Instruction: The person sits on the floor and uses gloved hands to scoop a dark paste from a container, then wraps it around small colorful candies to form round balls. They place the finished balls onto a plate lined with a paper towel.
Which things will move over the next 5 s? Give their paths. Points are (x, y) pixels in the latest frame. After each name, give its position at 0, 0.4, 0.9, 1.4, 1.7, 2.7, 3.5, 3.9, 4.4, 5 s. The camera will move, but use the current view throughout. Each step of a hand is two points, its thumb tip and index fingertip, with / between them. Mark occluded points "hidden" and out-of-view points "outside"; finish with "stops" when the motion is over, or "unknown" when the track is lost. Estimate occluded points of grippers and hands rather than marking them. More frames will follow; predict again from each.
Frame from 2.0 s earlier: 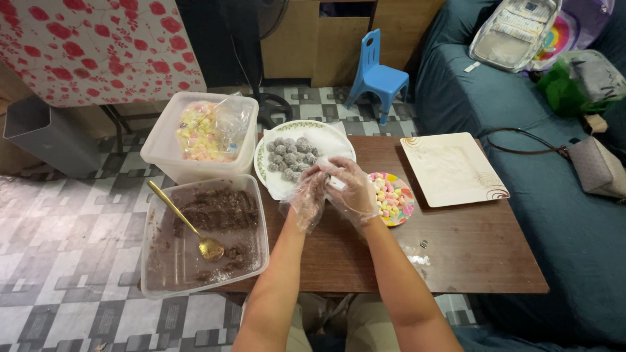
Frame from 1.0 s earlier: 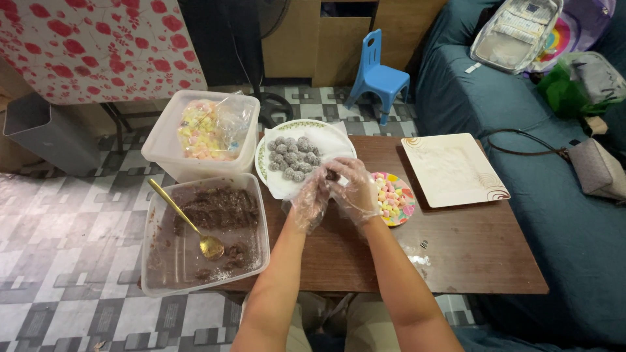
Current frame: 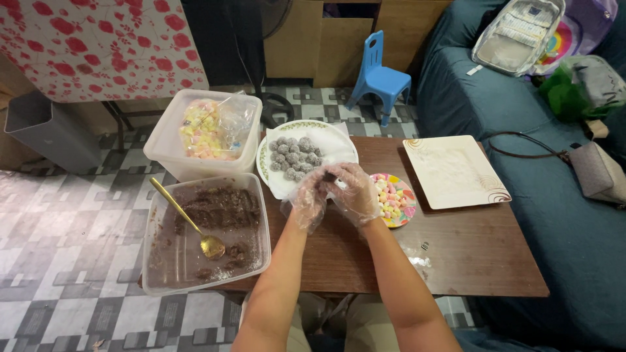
left hand: (324, 171)/(329, 167) (330, 176)/(336, 168) (343, 174)/(345, 174) (320, 167)/(330, 165) (337, 172)/(336, 167) (327, 173)/(332, 165) (320, 171)/(327, 159) (324, 168)/(327, 158) stops

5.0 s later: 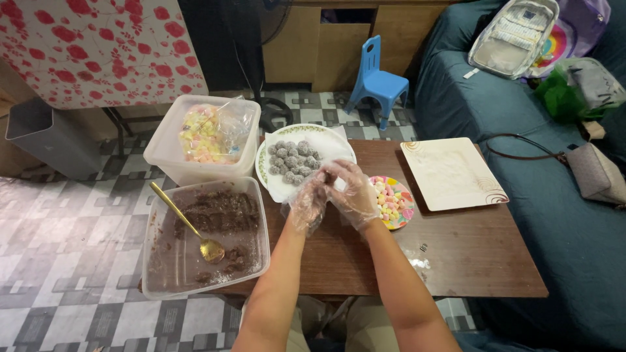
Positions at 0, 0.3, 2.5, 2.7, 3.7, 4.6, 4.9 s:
left hand: (325, 171)/(327, 165) (322, 172)/(332, 165) (323, 172)/(325, 168) (330, 180)/(342, 172) (325, 182)/(334, 189) (325, 178)/(332, 170) (319, 167)/(329, 169)

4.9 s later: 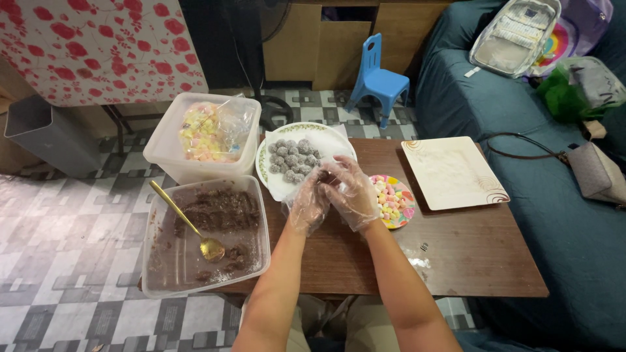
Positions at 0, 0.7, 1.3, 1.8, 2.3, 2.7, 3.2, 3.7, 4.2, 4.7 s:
left hand: (319, 165)/(329, 167) (334, 172)/(345, 166) (328, 163)/(338, 167) (335, 188)/(340, 171) (325, 160)/(327, 185) (323, 167)/(329, 166) (332, 167)/(338, 171) (329, 163)/(334, 165) (327, 159)/(327, 171) (320, 164)/(326, 169)

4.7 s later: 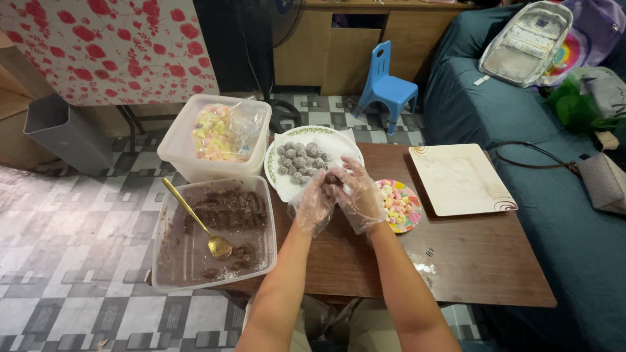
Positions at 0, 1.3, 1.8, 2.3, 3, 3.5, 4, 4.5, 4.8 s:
dark chocolate paste ball: (333, 179) (331, 180) (322, 180) hidden hidden (317, 193) (326, 188) (321, 191) (319, 193)
left hand: (327, 166)/(334, 171) (319, 169)/(334, 168) (311, 168)/(323, 157) (301, 173)/(320, 159) (288, 173)/(307, 156) (291, 175)/(313, 158) stops
right hand: (333, 189)/(331, 171) (331, 186)/(329, 170) (322, 184)/(317, 175) (318, 196)/(307, 183) (316, 197)/(309, 196) (327, 190)/(324, 167) (314, 195)/(311, 184) (305, 202)/(294, 178) (315, 203)/(306, 181)

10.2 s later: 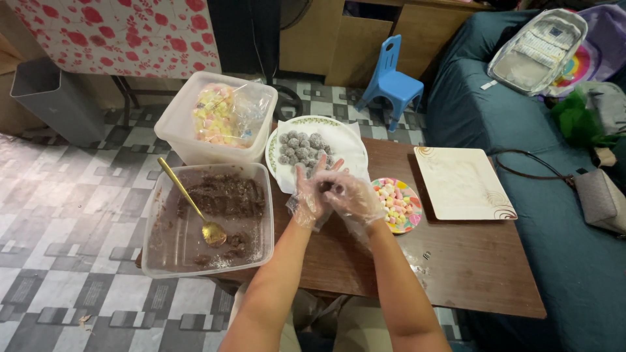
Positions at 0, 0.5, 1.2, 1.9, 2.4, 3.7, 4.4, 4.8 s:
dark chocolate paste ball: (326, 186) (319, 185) (319, 188) (342, 173) stops
left hand: (295, 165)/(323, 153) (291, 167)/(319, 155) (289, 166)/(316, 153) (329, 160)/(342, 163) (341, 171)/(344, 170) (337, 162)/(344, 163) (345, 163)/(346, 158) (345, 164)/(344, 163)
right hand: (323, 197)/(314, 178) (325, 193)/(315, 173) (326, 198)/(319, 183) (334, 181)/(338, 163) (338, 184)/(335, 167) (337, 174)/(338, 163) (331, 181)/(333, 163) (333, 178)/(334, 163)

